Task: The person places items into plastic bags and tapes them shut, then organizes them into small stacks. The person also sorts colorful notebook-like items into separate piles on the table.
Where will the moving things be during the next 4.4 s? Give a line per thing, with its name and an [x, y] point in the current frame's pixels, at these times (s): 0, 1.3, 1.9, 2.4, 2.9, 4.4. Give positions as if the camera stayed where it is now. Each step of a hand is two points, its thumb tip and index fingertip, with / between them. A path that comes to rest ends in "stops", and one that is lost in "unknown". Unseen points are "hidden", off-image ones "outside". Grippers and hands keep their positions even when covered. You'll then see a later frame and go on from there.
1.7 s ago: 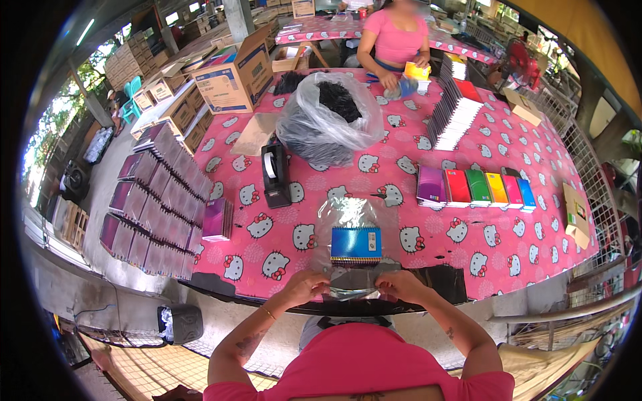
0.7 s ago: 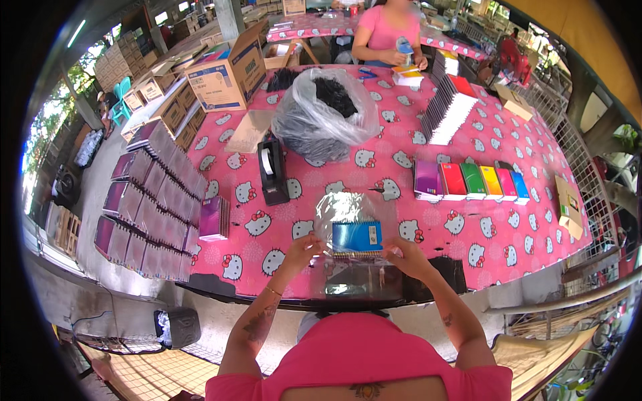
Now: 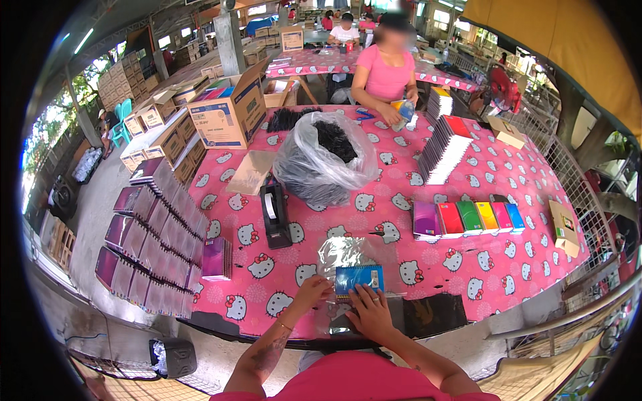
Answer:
stack of spiral notebooks with blue and purple covers: [359, 282] [366, 277] [359, 281] [358, 280] [357, 283] [362, 263]
clear plastic wrapper: [353, 276] [357, 268] [358, 275] [357, 278] [354, 280] [362, 259]
left hand: [328, 281]/[330, 285] [359, 279]/[360, 275] [359, 292]/[362, 283] [360, 296]/[361, 282] [270, 232]/[266, 234] [344, 284]/[342, 268]
right hand: [351, 314]/[352, 293] [349, 309]/[350, 291] [377, 291]/[383, 271] [368, 301]/[368, 283] [368, 302]/[367, 287] [387, 237]/[377, 250]

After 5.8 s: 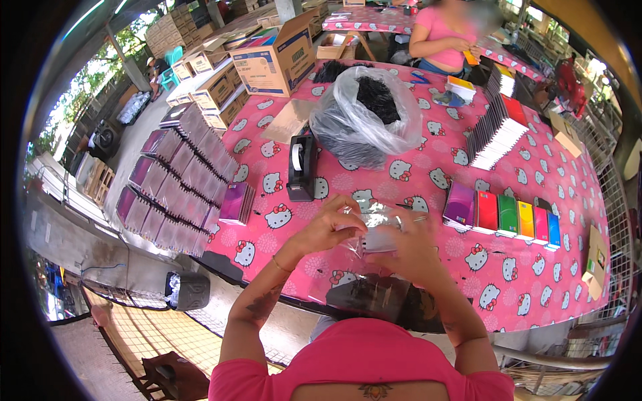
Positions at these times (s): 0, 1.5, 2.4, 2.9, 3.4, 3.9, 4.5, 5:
stack of spiral notebooks with blue and purple covers: [379, 239] [384, 235] [384, 240] [375, 242] [387, 235] [397, 235] [388, 240] [386, 241]
clear plastic wrapper: [379, 229] [385, 227] [384, 232] [377, 232] [392, 230] [398, 229] [386, 232] [384, 234]
left hand: [357, 236]/[366, 229] [377, 236]/[378, 212] [287, 193]/[282, 195] [366, 225]/[362, 224] [387, 253]/[384, 223] [385, 244]/[380, 218] [298, 176]/[298, 178] [285, 191]/[280, 192]
right hand: [376, 251]/[384, 228] [388, 239]/[391, 219] [386, 235]/[390, 221] [384, 236]/[388, 215] [391, 255]/[384, 252] [397, 250]/[408, 223] [391, 249]/[395, 228] [388, 249]/[394, 230]

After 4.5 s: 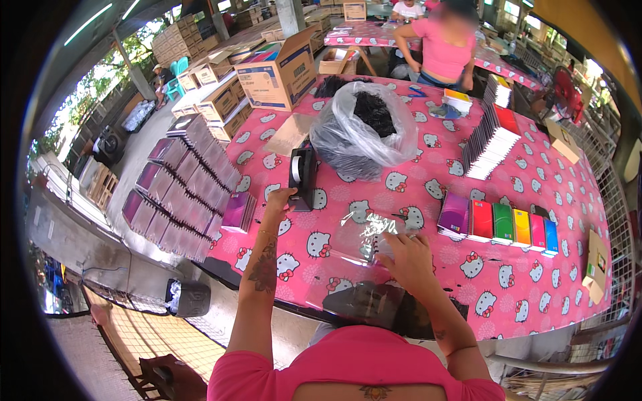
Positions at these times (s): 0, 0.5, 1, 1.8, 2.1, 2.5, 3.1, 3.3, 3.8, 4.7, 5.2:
stack of spiral notebooks with blue and purple covers: [379, 247] [378, 250] [387, 252] [396, 250] [398, 247] [396, 245] [397, 241] [392, 247] [397, 246] [393, 246] [281, 219]
clear plastic wrapper: [377, 240] [376, 243] [386, 245] [397, 242] [399, 239] [397, 238] [397, 235] [394, 237] [398, 239] [396, 238] [281, 216]
left hand: [294, 188]/[295, 190] [282, 203]/[278, 204] [370, 239]/[379, 229] [390, 242]/[399, 236] [392, 229]/[390, 195] [376, 245]/[384, 225] [385, 240]/[387, 226] [381, 237]/[378, 216] [291, 192]/[292, 192] [377, 224]/[383, 220] [289, 224]/[277, 206]
right hand: [383, 255]/[386, 235] [379, 256]/[385, 237] [373, 261]/[378, 240] [388, 272]/[386, 250] [393, 259]/[394, 238] [394, 242]/[392, 224] [395, 245]/[401, 228] [394, 243]/[399, 227] [396, 239]/[400, 228] [395, 238]/[403, 218] [412, 254]/[415, 239]

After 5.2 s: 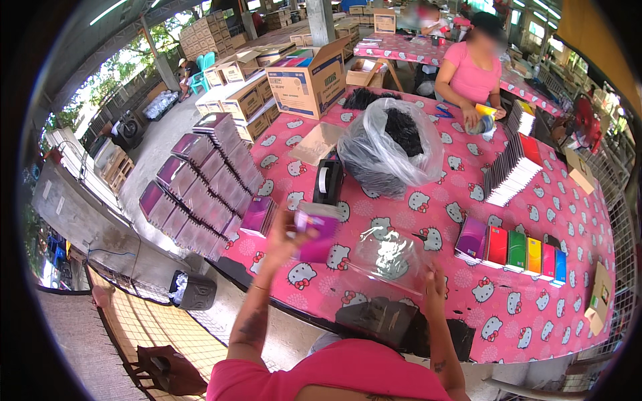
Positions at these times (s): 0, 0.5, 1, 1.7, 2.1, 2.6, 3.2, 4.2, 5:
stack of spiral notebooks with blue and purple covers: [316, 233] [249, 208] stops
clear plastic wrapper: [316, 230] [249, 208] stops
blue spiral notebook: [560, 267] [560, 267] [569, 264] [562, 306] stops
pink spiral notebook: [548, 261] [548, 261] [548, 261] [513, 303] [509, 309] hidden hidden hidden hidden
yellow spiral notebook: [534, 256] [534, 256] [534, 256] [532, 251] [525, 295] [516, 317] hidden hidden hidden
green spiral notebook: [516, 250] [516, 250] [516, 250] [516, 250] [524, 249] [513, 304] hidden hidden hidden
pink spiral notebook: hidden hidden hidden [555, 259] [555, 259] [550, 259] [519, 305] hidden hidden
green spiral notebook: hidden hidden hidden hidden hidden [512, 245] [497, 310] hidden [485, 314]
blue spiral notebook: hidden hidden hidden [568, 264] [568, 264] [568, 264] [571, 266] [543, 301] [561, 310]
purple spiral notebook: [471, 239] [471, 239] [471, 239] [471, 239] [471, 239] [471, 239] [471, 239] [471, 239] [458, 228]
left hand: [313, 234]/[302, 215] [247, 210]/[229, 190] [526, 285]/[538, 268] [495, 305]/[507, 300] [516, 263]/[523, 254] [513, 267]/[520, 258] [520, 281]/[518, 275] [518, 304]/[514, 301] [457, 237]/[441, 226]
right hand: [429, 274]/[433, 259] [483, 284]/[493, 274] [552, 290]/[558, 278] [533, 277]/[535, 266] [518, 313]/[521, 303] [541, 281]/[545, 270] [551, 282]/[556, 272] [517, 318]/[521, 314] [531, 278]/[541, 261]

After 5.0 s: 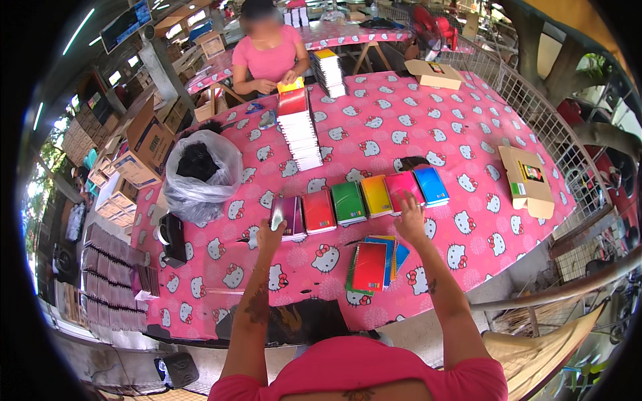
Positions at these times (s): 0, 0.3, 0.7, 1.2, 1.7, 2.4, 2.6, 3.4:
green spiral notebook: [348, 202] [353, 200] [378, 261] [374, 284] hidden hidden hidden hidden
purple spiral notebook: [281, 214] [285, 213] [324, 223] [373, 264] [283, 304] hidden hidden hidden
stack of assorted spiral notebooks: hidden hidden hidden [377, 269] [292, 305] [228, 304] [231, 302] [228, 290]
left hand: [287, 222]/[271, 218] [280, 222]/[266, 222] [312, 234]/[310, 212] [361, 258]/[357, 259] [276, 316]/[275, 298] [235, 318]/[216, 287] [235, 319]/[223, 286] [213, 282]/[219, 284]
right hand: [398, 217]/[398, 195] [351, 219]/[346, 207] [395, 236]/[389, 227] [378, 260]/[387, 251] [298, 283]/[296, 280] [225, 320]/[230, 283] [228, 318]/[233, 290] [242, 296]/[250, 288]

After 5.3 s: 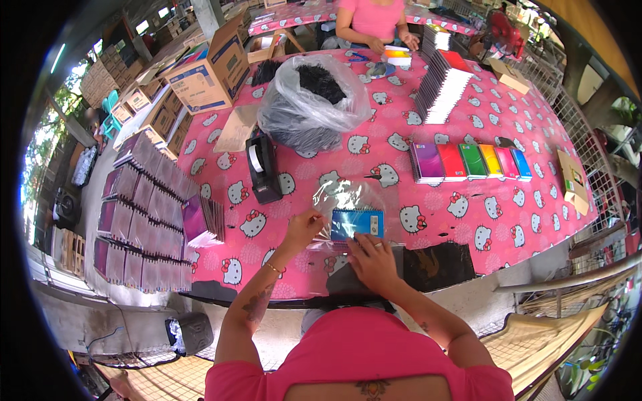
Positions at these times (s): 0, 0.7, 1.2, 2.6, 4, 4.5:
clear plastic wrapper: [352, 216] [356, 210] [354, 202] [356, 223] [358, 221] [351, 220]
left hand: [323, 219]/[321, 217] [356, 192]/[353, 191] [362, 194]/[363, 183] [358, 237]/[360, 216] [353, 222]/[345, 226] [255, 229]/[236, 231]
right hand: [354, 258]/[353, 240] [354, 257]/[349, 238] [354, 255]/[348, 237] [367, 249]/[369, 222] [368, 248]/[366, 230] [368, 258]/[362, 224]

